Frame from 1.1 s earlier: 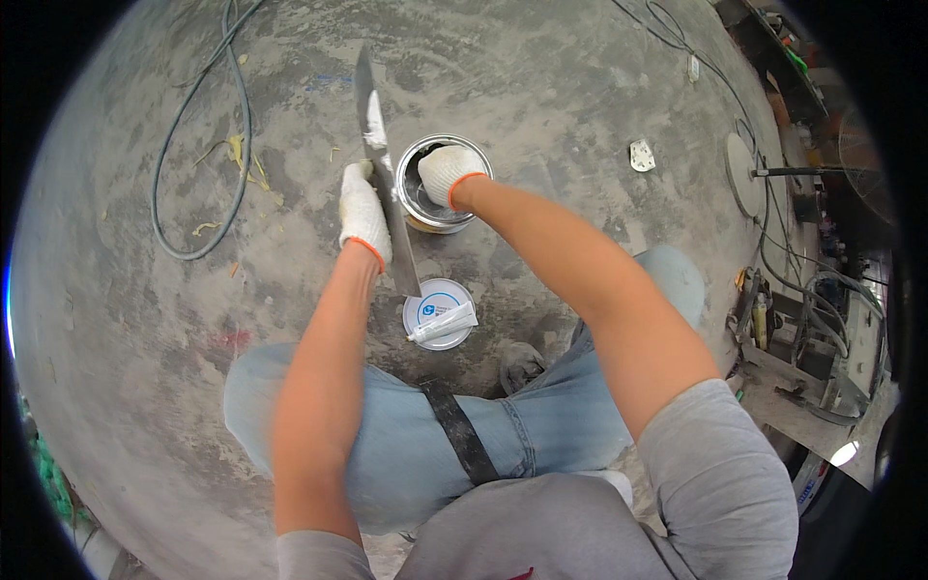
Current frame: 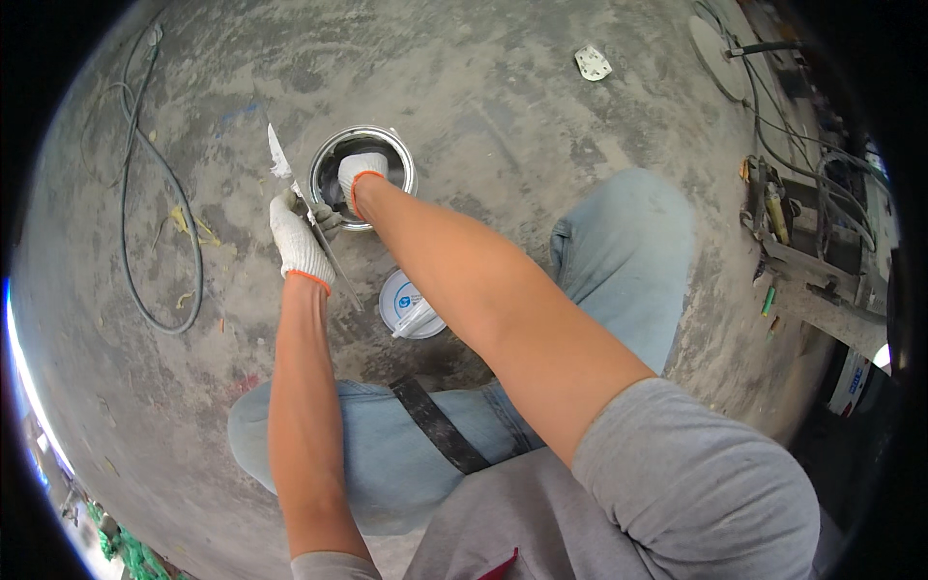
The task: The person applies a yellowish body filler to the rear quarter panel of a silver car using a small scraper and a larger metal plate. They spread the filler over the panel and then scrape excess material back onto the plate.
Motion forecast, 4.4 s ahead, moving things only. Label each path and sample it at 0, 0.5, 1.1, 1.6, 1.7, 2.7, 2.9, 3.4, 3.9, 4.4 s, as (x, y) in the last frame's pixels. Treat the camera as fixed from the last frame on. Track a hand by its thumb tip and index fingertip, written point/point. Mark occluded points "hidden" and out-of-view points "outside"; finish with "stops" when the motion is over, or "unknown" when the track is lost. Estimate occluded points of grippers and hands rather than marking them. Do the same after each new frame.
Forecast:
large metal mixing plate: (303, 203) (303, 174) (330, 140) (271, 187) (270, 196) (307, 200) (324, 186) (330, 175) (336, 160) (313, 181)
small metal scraper: hidden (360, 159) (298, 129) (368, 165) (358, 172) (359, 163) (359, 161) (379, 134) (433, 144) (420, 162)
left hand: (287, 192)/(305, 208) (279, 180)/(302, 174) (286, 150)/(318, 141) (244, 187)/(264, 176) (256, 194)/(277, 194) (282, 188)/(308, 201) (287, 181)/(318, 180) (284, 187)/(325, 179) (301, 166)/(333, 171) (280, 180)/(308, 171)
right hand: (353, 174)/(354, 182) (373, 162)/(361, 145) (375, 156)/(319, 150) (373, 156)/(378, 143) (370, 172)/(368, 165) (372, 196)/(373, 190) (373, 162)/(362, 160) (376, 128)/(379, 113) (458, 126)/(446, 122) (444, 143)/(441, 141)

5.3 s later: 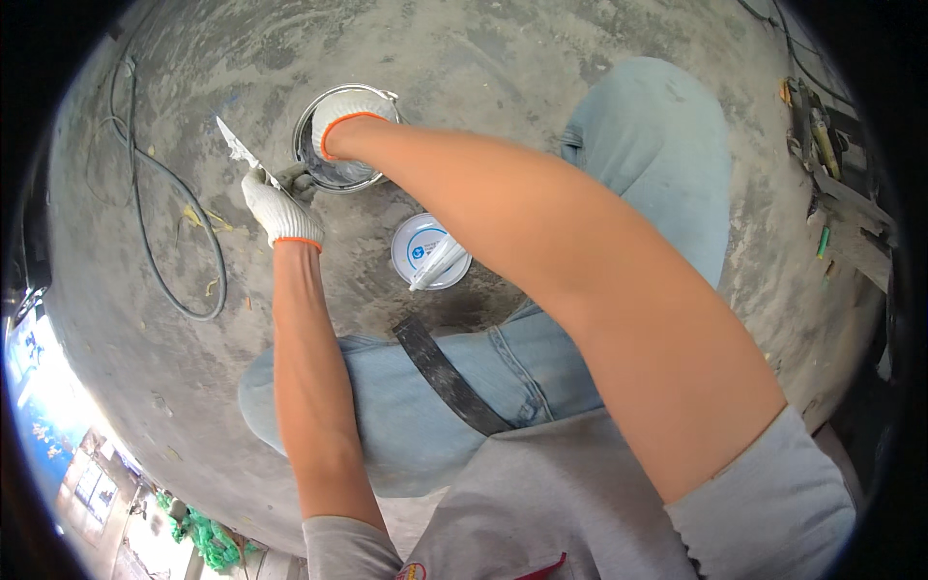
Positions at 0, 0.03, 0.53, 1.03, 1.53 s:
right hand: (330, 139)/(334, 135) (328, 141)/(333, 137) (331, 147)/(332, 139) (337, 158)/(335, 153) (326, 132)/(331, 123)

